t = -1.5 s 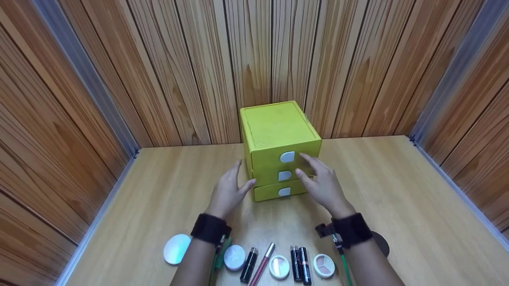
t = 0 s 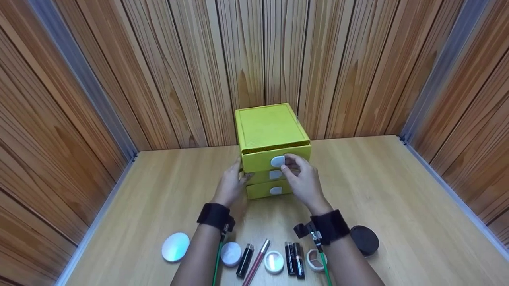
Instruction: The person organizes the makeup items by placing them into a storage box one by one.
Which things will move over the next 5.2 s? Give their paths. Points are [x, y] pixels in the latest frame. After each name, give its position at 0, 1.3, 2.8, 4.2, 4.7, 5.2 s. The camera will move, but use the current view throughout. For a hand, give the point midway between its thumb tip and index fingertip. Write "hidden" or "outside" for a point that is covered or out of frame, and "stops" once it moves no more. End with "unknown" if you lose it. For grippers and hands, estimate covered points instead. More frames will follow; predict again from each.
yellow drawer with white handle: [276, 160] [273, 170] [275, 179] stops
slim red lip gloss with silver cap: [257, 263] [257, 263] [257, 263] [265, 266] [276, 243] [284, 200]
left hand: [251, 163] [244, 174] stops
right hand: [286, 161] [285, 183] [296, 204] [264, 275] [277, 248] [290, 208]

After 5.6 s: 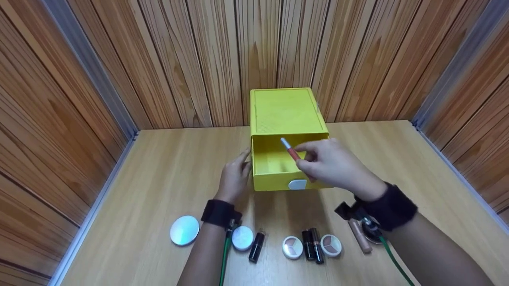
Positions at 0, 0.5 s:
right hand: [299, 160] [274, 155]

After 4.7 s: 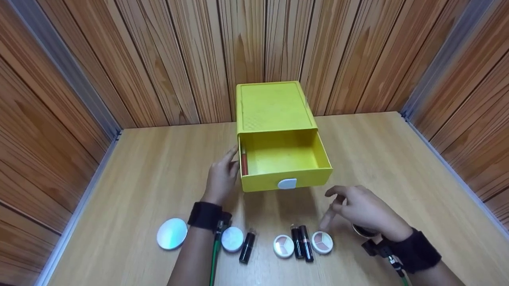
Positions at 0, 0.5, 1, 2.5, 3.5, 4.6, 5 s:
rose-beige makeup tube: [330, 214] [312, 213] [314, 171] [254, 164] stops
right hand: [333, 201] [322, 207] [319, 154] [260, 162] [268, 142] [313, 249] [308, 249]

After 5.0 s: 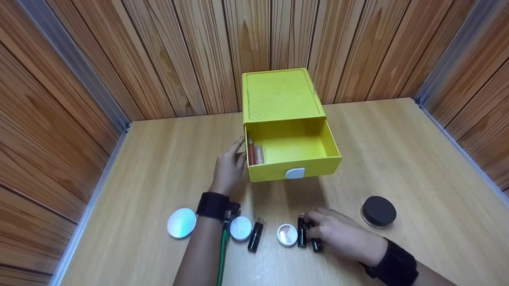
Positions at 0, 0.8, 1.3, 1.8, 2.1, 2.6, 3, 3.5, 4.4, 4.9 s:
black lipstick with metallic band: [314, 234] [300, 230] [291, 174] [279, 145] [274, 146] [274, 153] [268, 154] stops
right hand: [316, 238] [298, 229] [288, 178] [279, 144] [276, 149] [280, 160] [278, 164] [277, 165] [307, 193] [302, 223]

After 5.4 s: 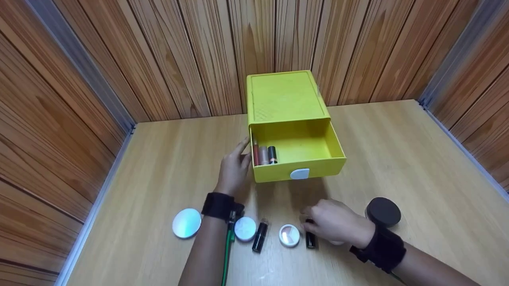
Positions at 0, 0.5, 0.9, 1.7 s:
black lipstick with clear tip: [310, 233] [309, 232] [312, 231] [309, 218]
right hand: [310, 225] [308, 224] [311, 223] [304, 206]

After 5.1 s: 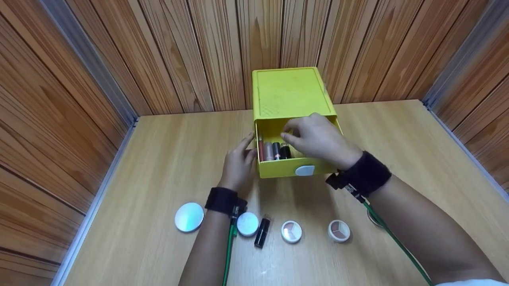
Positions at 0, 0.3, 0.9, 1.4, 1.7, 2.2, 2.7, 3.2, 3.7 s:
black lipstick with clear tip: [262, 232] [262, 232] [262, 232] [262, 232] [262, 231] [262, 231] [266, 227] [271, 224] [284, 213]
right hand: [285, 136] [290, 141] [277, 203] [272, 217] [270, 221] [265, 224] [265, 219] [270, 218] [270, 201]

